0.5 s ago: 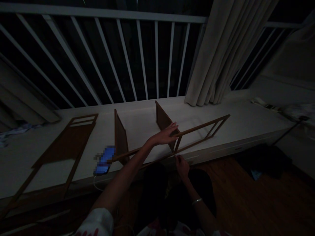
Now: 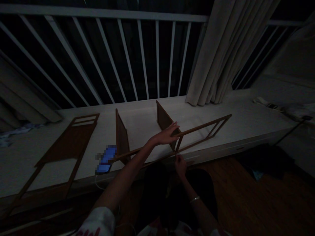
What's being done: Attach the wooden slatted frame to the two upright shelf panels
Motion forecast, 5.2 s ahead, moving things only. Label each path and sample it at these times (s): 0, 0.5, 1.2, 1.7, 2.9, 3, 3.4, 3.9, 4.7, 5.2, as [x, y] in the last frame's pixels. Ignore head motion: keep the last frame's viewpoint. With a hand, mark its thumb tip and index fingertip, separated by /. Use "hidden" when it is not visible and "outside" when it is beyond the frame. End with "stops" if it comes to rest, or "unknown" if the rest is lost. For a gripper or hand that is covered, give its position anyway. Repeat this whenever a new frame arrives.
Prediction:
wooden slatted frame: [177, 142] [177, 142] [178, 141] [178, 143] [167, 138] [165, 138] [164, 135] stops
wooden shelf panel: [164, 121] [164, 121] [164, 121] [166, 122] [158, 120] [157, 119] [156, 117] stops
small metal hex key: [176, 155] [176, 156] [191, 161] hidden hidden hidden hidden hidden [167, 125] [166, 125]
left hand: [180, 139]/[181, 128] [180, 140]/[181, 128] [181, 140]/[181, 126] [179, 141]/[181, 128] [163, 137]/[167, 125] [161, 136]/[165, 124] [158, 133]/[162, 119] [159, 132]/[162, 122] stops
right hand: [177, 157]/[176, 159] [176, 158]/[177, 159] [191, 165]/[188, 164] [196, 129]/[195, 123] [176, 124]/[169, 125] [173, 123]/[166, 124] [166, 123]/[163, 122] [165, 125]/[163, 126] [167, 129]/[162, 126] [167, 129]/[164, 125]

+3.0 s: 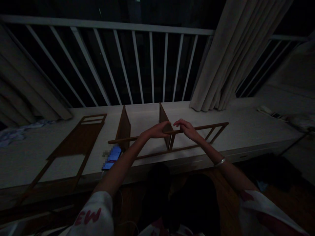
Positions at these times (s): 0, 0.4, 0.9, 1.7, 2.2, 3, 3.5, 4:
left hand: [169, 136]/[173, 125] [166, 134]/[170, 121] [167, 133]/[170, 123] [168, 133]/[170, 123] [169, 132]/[171, 122] [168, 134]/[172, 124] [168, 135]/[174, 125] [154, 153]/[155, 150]
right hand: [181, 125]/[174, 125] [174, 125]/[170, 123] [173, 127]/[171, 128] [175, 130]/[170, 128] [175, 131]/[171, 126] [174, 131]/[173, 128] [178, 125]/[174, 122] [185, 154]/[181, 150]

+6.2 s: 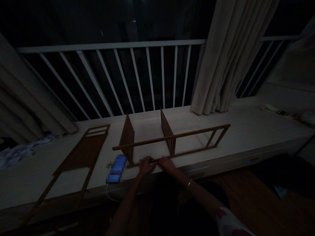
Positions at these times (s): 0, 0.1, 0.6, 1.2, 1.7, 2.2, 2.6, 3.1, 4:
right hand: [160, 165]/[159, 164] [161, 165]/[159, 164] [186, 158]/[184, 153] [182, 154]/[181, 153] stops

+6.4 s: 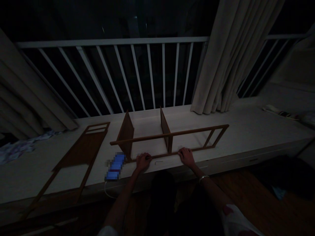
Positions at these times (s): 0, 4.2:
left hand: [151, 159]/[151, 158] [102, 167]/[102, 167]

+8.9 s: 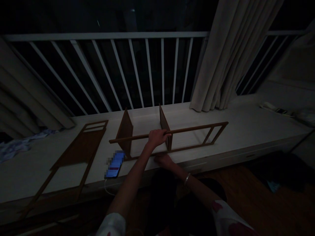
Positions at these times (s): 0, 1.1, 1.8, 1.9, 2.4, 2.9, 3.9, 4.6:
wooden slatted frame: [169, 140] [170, 136] [168, 129] [168, 128] [169, 129] [168, 131] [174, 138] [173, 139]
small metal hex key: [156, 159] [178, 140] hidden hidden hidden hidden [184, 147] [178, 142]
left hand: [171, 136]/[166, 134] [171, 132]/[166, 133] [168, 128]/[165, 129] [168, 128]/[166, 130] [170, 127]/[166, 130] [170, 130]/[166, 121] [174, 134]/[171, 126] [174, 134]/[171, 126]
right hand: [157, 162]/[156, 161] [183, 140]/[179, 142] [174, 119]/[171, 119] [173, 120]/[170, 119] [173, 123]/[168, 121] [172, 124]/[169, 122] [187, 146]/[181, 147] [177, 142]/[174, 145]

